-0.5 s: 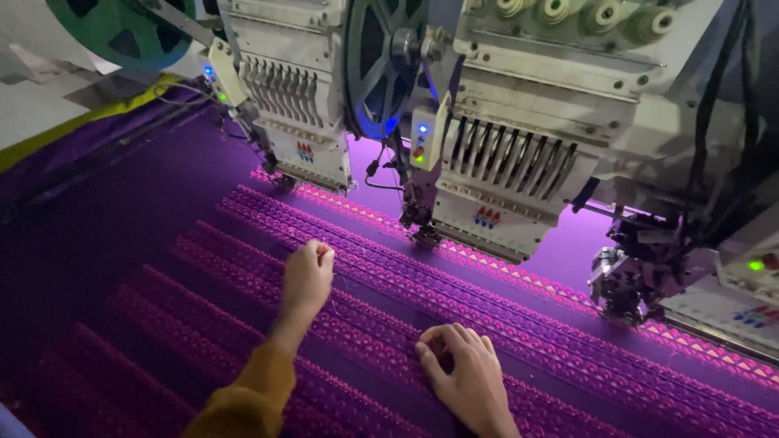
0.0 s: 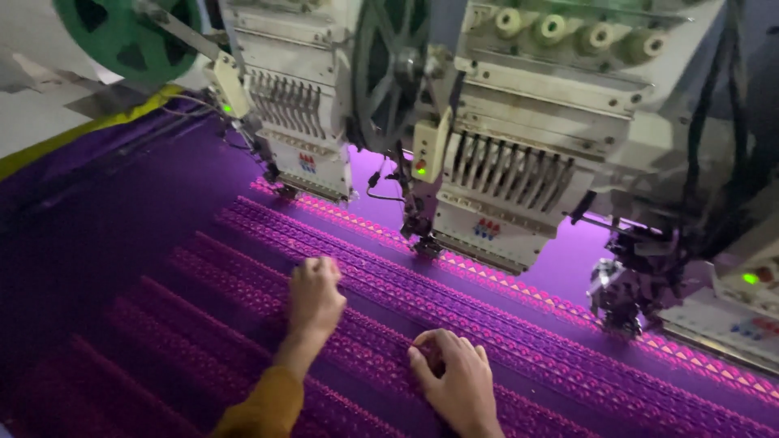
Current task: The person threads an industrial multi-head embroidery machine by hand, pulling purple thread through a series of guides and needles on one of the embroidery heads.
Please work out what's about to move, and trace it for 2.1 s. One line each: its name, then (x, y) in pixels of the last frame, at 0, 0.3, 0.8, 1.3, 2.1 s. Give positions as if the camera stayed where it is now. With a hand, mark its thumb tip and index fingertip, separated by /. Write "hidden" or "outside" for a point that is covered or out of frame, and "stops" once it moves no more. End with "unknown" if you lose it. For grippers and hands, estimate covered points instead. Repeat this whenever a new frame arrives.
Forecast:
thin pink-purple thread: (333, 264) (312, 271) (275, 284) (310, 292) (373, 306)
left hand: (328, 280)/(333, 279) (343, 293)/(336, 276) (275, 292)/(284, 288) (310, 287)/(314, 293) (382, 313)/(382, 313)
right hand: (408, 352)/(414, 347) (346, 328)/(347, 309) (344, 313)/(339, 306) (340, 314)/(337, 310) (367, 385)/(364, 358)

